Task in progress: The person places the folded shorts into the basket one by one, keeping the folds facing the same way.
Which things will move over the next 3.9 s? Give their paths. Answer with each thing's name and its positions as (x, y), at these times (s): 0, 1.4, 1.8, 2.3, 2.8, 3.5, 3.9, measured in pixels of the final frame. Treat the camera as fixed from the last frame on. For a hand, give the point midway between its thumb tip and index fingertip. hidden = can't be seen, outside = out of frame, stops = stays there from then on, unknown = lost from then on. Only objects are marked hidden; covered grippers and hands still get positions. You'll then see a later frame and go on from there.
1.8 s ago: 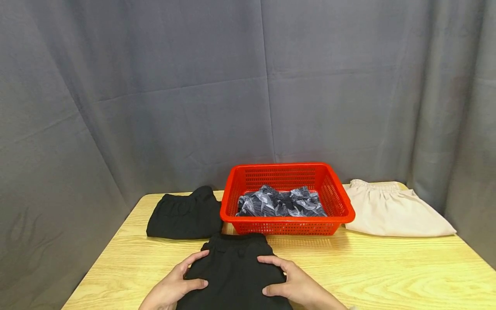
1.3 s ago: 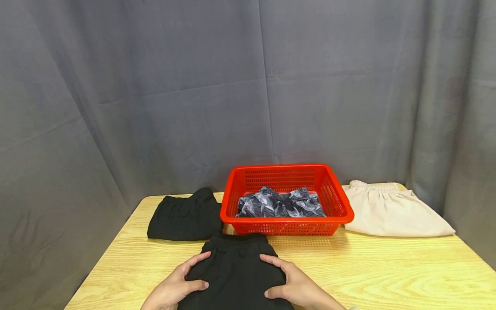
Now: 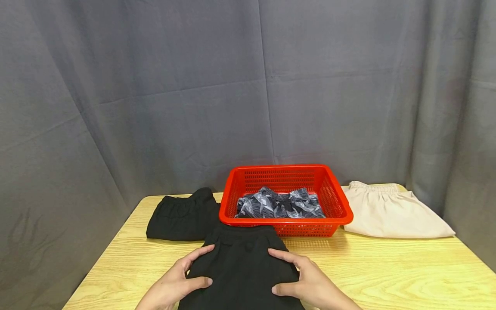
folded black shorts: (242, 273) (266, 255) (274, 248) (278, 235) (281, 223) (284, 211) (285, 206)
left hand: (216, 257) (236, 233) (242, 222) (246, 212) (249, 202) (253, 192) (253, 188)
right hand: (269, 261) (292, 240) (299, 229) (303, 218) (307, 208) (311, 195) (311, 192)

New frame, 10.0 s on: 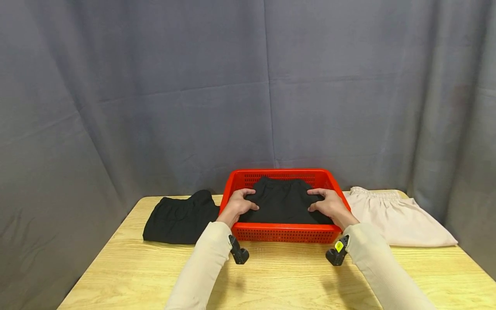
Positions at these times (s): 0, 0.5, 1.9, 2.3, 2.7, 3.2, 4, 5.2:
left hand: (258, 197) (257, 199) (251, 197) (247, 195) (241, 191) (228, 189) (214, 198) (212, 216)
right hand: (306, 199) (307, 199) (313, 197) (308, 191) (299, 189) (279, 187) (247, 195) (226, 208)

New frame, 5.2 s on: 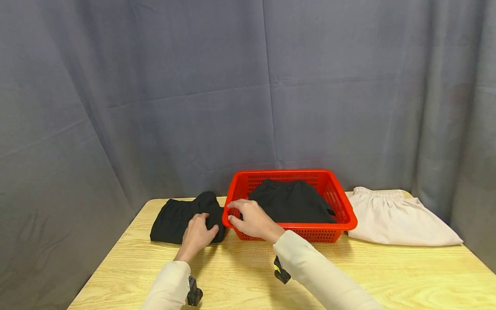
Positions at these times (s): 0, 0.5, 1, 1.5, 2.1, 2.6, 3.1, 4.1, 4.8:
folded black shorts: (188, 220) (188, 220) (188, 221) (188, 220) (187, 220) (187, 225) (186, 231) (187, 250) (189, 262)
left hand: (216, 216) (219, 218) (222, 226) (222, 226) (222, 228) (221, 232) (221, 241) (223, 263) (227, 281)

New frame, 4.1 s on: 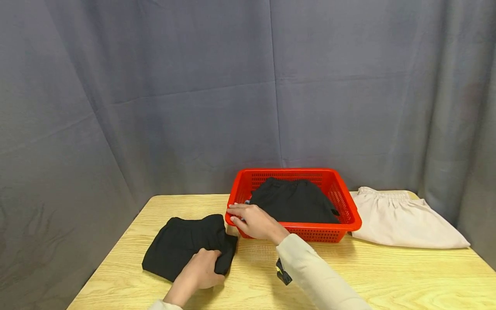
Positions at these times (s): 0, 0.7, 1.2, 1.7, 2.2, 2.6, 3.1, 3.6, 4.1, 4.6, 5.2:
folded black shorts: (190, 247) (192, 259) (196, 263) (199, 265) (202, 266) stops
left hand: (225, 260) (229, 278) (234, 284) unknown
right hand: (232, 211) (231, 212) (231, 212) (230, 214) (230, 215) (234, 213) (249, 220) (257, 234) (254, 247) (249, 259) (246, 261)

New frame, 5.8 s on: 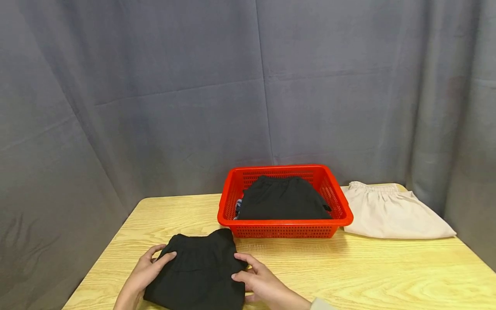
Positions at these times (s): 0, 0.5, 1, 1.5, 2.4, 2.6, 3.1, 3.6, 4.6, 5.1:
folded black shorts: (198, 271) (200, 274) (201, 275) (204, 277) (203, 279) (203, 278) (205, 277) (218, 268) (252, 246) (266, 233)
left hand: (177, 242) (181, 247) (183, 249) (183, 253) (181, 257) (180, 256) (180, 251) (189, 241) (220, 220) (232, 208)
right hand: (236, 259) (231, 260) (229, 264) (231, 266) (228, 268) (227, 268) (233, 263) (248, 251) (283, 228) (295, 219)

